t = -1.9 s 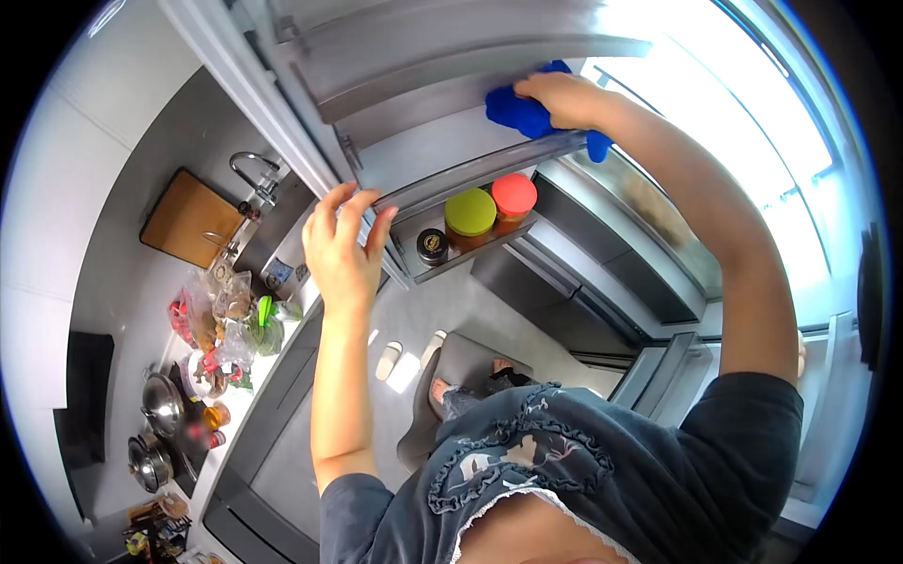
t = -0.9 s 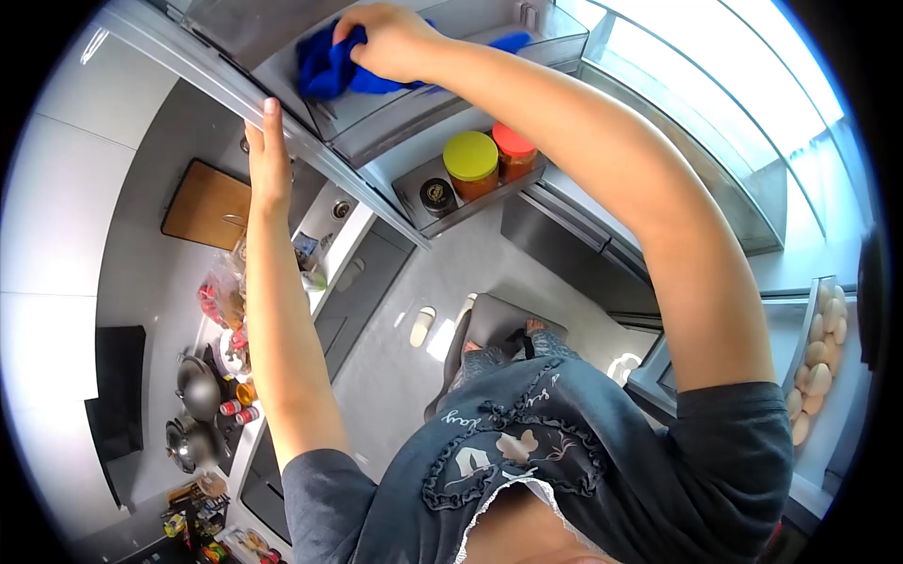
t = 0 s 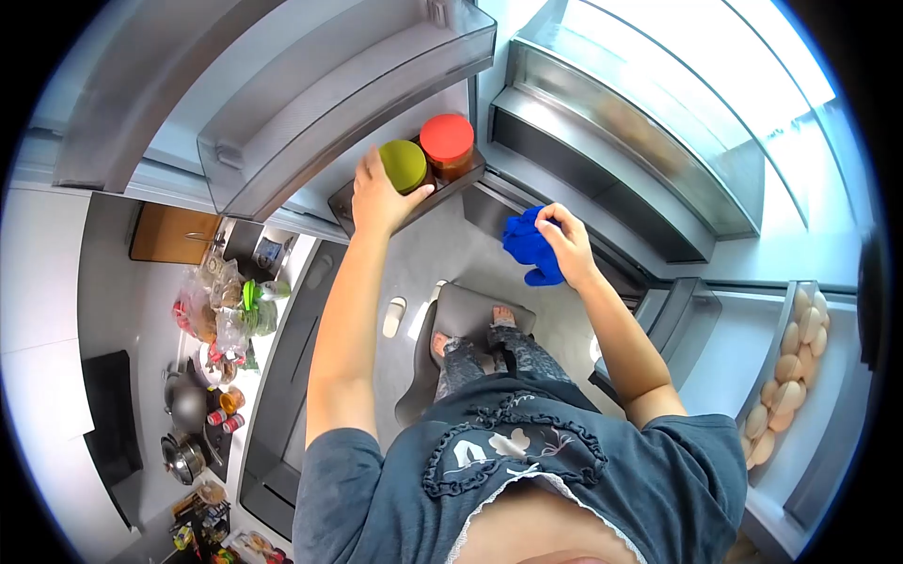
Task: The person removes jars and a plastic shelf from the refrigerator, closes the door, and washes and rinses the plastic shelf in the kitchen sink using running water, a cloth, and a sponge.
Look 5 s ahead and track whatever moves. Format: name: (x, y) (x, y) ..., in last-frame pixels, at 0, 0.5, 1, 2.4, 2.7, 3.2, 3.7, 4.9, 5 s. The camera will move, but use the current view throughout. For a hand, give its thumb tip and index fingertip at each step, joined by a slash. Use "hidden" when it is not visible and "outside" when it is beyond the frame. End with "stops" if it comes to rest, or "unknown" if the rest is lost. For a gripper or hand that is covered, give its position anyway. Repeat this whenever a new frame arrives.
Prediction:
blue cloth: (532, 244) (520, 230) (516, 234) (447, 228) (442, 260) (360, 343) (320, 302) (436, 299) (440, 302)
large jar with yellow-green lid: (405, 168) (406, 168) (408, 167) (381, 179) (369, 229) (302, 332) (274, 279) (280, 247) (279, 252)
left hand: (427, 191)/(371, 146) (428, 182)/(387, 135) (424, 187)/(383, 143) (374, 186)/(333, 156) (349, 253)/(301, 218) (267, 354)/(257, 342) (265, 287)/(237, 285) (284, 244)/(255, 243) (275, 247)/(249, 250)
right hand: (541, 228)/(539, 227) (509, 219)/(518, 207) (513, 217)/(520, 210) (434, 207)/(436, 183) (432, 245)/(423, 211) (342, 337)/(335, 315) (310, 295)/(312, 279) (443, 299)/(440, 286) (448, 300)/(444, 287)

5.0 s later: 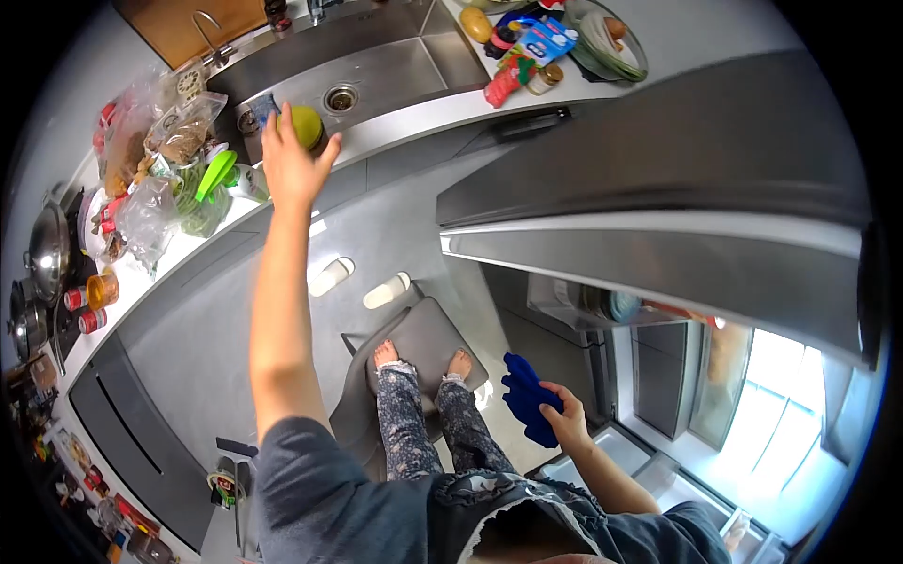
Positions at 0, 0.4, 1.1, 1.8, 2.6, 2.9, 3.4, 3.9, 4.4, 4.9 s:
blue cloth: (528, 400) (588, 434) (728, 375) (708, 345) (692, 339) (691, 340) (689, 341) (688, 343) (724, 386) (704, 430)
large jar with red lid: (691, 314) (691, 314) (691, 314) (696, 287) (683, 292) (683, 292) (683, 293) (683, 293) (728, 307) (707, 288)
small dark jar with black lid: (610, 303) (610, 303) (629, 280) (680, 361) (374, 137) (402, 112) (453, 92) (445, 99) stops
left hand: (336, 139)/(289, 105) (617, 391)/(632, 359) (630, 307)/(635, 264) (674, 383)/(688, 345) (390, 146)/(366, 124) (411, 124)/(401, 102) (459, 105)/(453, 75) (543, 342)/(544, 326) (727, 345)/(757, 291) (719, 329)/(733, 271)
right hand: (544, 408)/(543, 387) (602, 442)/(602, 420) (730, 371)/(749, 332) (712, 320)/(735, 276) (702, 317)/(726, 269) (692, 329)/(709, 297) (689, 338)/(704, 316) (701, 332)/(731, 272) (740, 387)/(765, 354) (719, 421)/(742, 393)

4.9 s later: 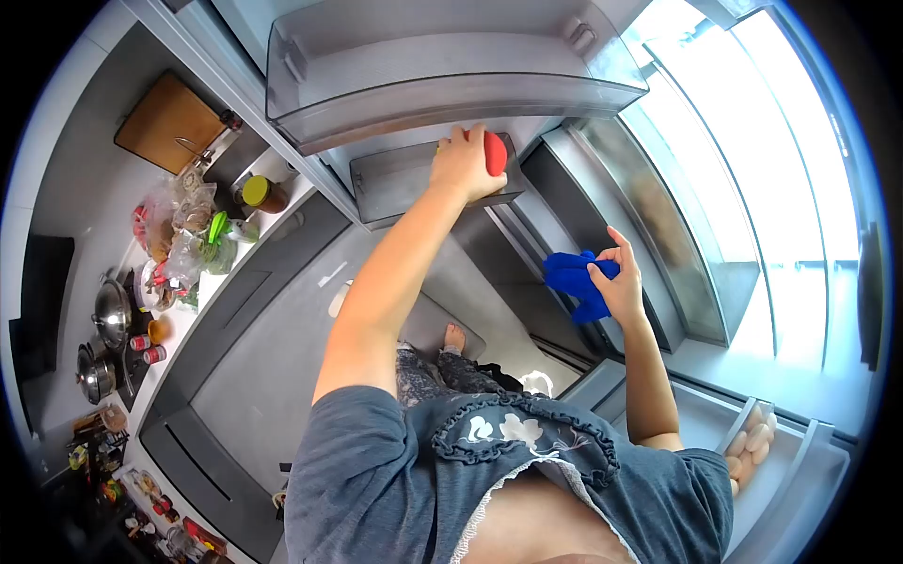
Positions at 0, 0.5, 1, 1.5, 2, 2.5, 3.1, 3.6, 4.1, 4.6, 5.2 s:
blue cloth: (577, 282) (531, 272) (470, 289) (491, 328) (493, 339) (495, 317) (535, 286) (558, 306) (569, 320) (539, 318) (460, 302)
large jar with red lid: (487, 157) (417, 210) (275, 256) (302, 163) (314, 153) (298, 154) stops
small yellow packet: (455, 153) (455, 153) (455, 153) hidden hidden hidden hidden hidden (447, 154) (438, 179) (131, 254)
left hand: (500, 178)/(480, 130) (391, 221)/(349, 180) (248, 262)/(218, 243) (299, 169)/(275, 154) (311, 158)/(291, 143) (291, 153)/(271, 146) (458, 142)/(458, 133) (463, 158)/(471, 150) (475, 165)/(477, 157) (432, 191)/(433, 184) (149, 258)/(148, 266)
right hand: (594, 268)/(610, 230) (549, 256)/(561, 216) (493, 277)/(497, 236) (516, 333)/(527, 294) (516, 350)/(533, 317) (524, 321)/(535, 286) (574, 276)/(585, 244) (596, 289)/(606, 263) (609, 310)/(624, 286) (581, 309)/(595, 284) (511, 282)/(522, 255)

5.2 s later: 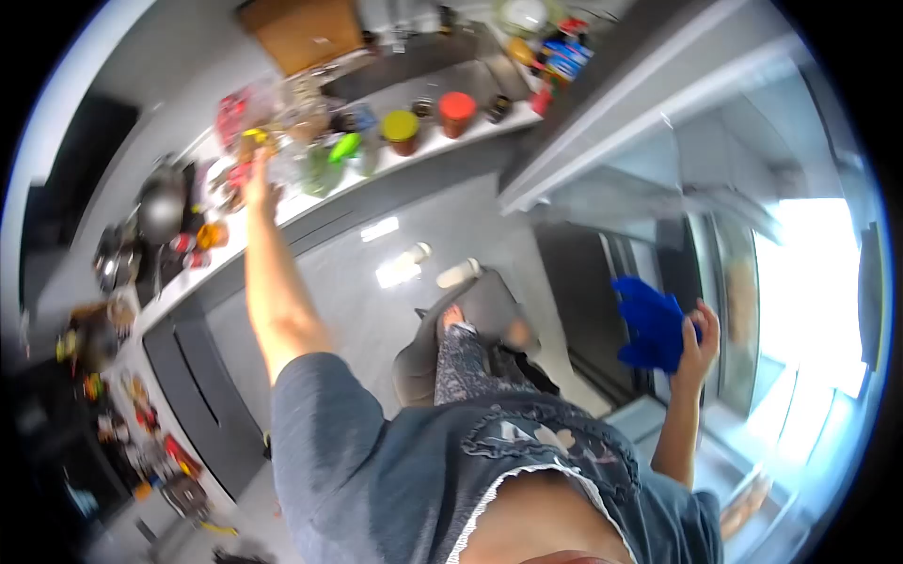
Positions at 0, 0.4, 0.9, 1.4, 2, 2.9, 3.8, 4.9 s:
blue cloth: (650, 326) (684, 251) (621, 204) (608, 201) (645, 213) (666, 235) (609, 371) (599, 459)
small yellow packet: (255, 137) (284, 104) stops
clear plastic fridge shelf: (607, 195) (607, 195) (607, 195) (607, 195) (622, 213) (645, 232) (587, 362) (596, 449)
grey fridge door with clear bins: (663, 127) (663, 127) (663, 127) (663, 127) (663, 127) (663, 127) (640, 86) (695, 225)
left hand: (267, 151)/(254, 160) (508, 240)/(499, 234) (568, 190)/(546, 195) (565, 193)/(543, 196) (564, 198)/(551, 197) (592, 230)/(570, 214) (583, 9)/(583, 16) (736, 385)/(747, 347)
right hand: (687, 323)/(698, 306) (716, 248)/(716, 240) (625, 205)/(639, 195) (623, 214)/(620, 204) (660, 225)/(669, 208) (691, 258)/(677, 245) (629, 411)/(628, 382) (599, 487)/(601, 466)

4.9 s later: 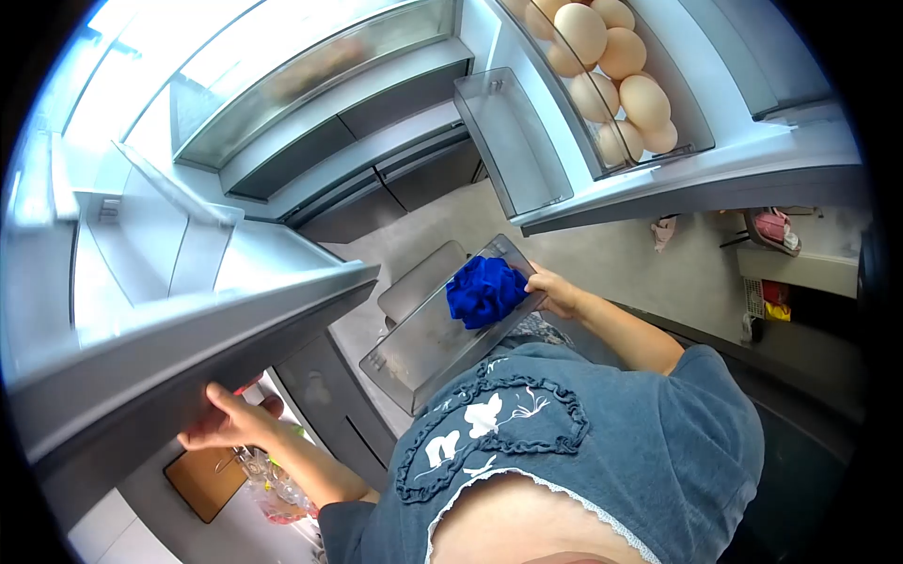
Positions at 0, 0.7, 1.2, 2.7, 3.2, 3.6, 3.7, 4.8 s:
blue cloth: (485, 292) (488, 280) (474, 272) (273, 406) (248, 472) (336, 409) (344, 405) (354, 408)
clear plastic fridge shelf: (449, 324) (454, 309) (448, 298) (308, 387) (178, 378) (206, 363) (211, 362) (242, 370)
grey fridge door with clear bins: (183, 331) (185, 161) (212, 159) (245, 110) stops
left hand: (204, 388)/(178, 405) (250, 86)/(213, 85) (253, 53)/(224, 55) (282, 420)/(262, 414) (248, 472)/(250, 464) (333, 410)/(334, 408) (342, 405)/(343, 404) (348, 407)/(354, 408)
right hand: (528, 287)/(512, 267) (535, 282)/(518, 260) (521, 269)/(503, 251) (316, 356)/(321, 353) (178, 345)/(185, 338) (191, 346)/(195, 335) (195, 347)/(198, 337) (218, 347)/(218, 347)

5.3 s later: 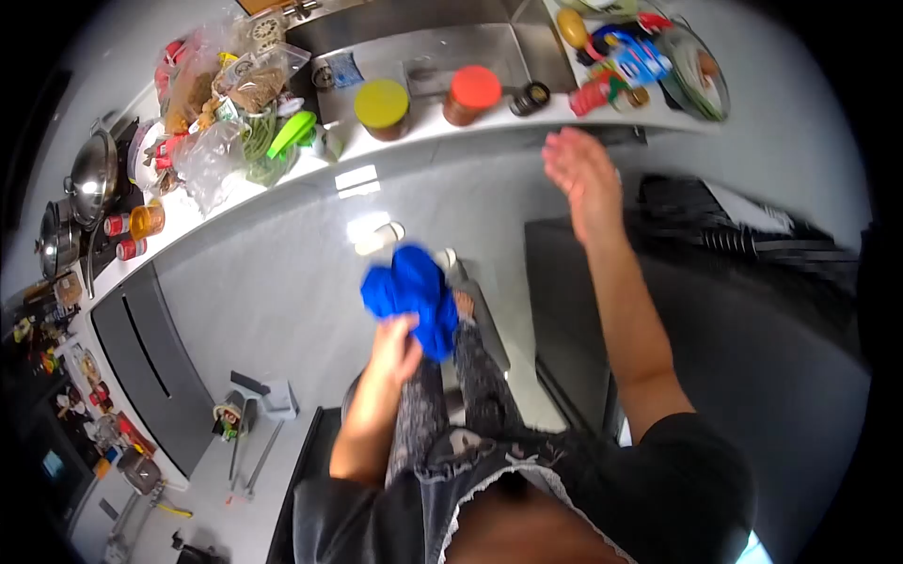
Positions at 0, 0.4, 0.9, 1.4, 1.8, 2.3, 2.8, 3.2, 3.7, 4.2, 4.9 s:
blue cloth: (411, 296) (548, 394) (637, 552) (630, 508) (631, 491) (583, 520) (638, 478) (618, 495) (576, 520) (604, 524) (621, 496)
left hand: (415, 318)/(415, 298) (535, 428)/(558, 374) (647, 556)/(643, 542) (633, 505)/(638, 500) (623, 501)/(632, 491) (579, 525)/(579, 521) (626, 489)/(633, 485) (597, 509)/(602, 503) (580, 525)/(580, 518) (609, 524)/(602, 523) (596, 510)/(604, 503)
right hand: (572, 153)/(563, 134) (645, 518)/(656, 501) outside (551, 545)/(554, 537) (583, 532)/(579, 520) (579, 531)/(582, 524) (575, 532)/(577, 528) (575, 531)/(575, 524) (588, 540)/(588, 517) stops

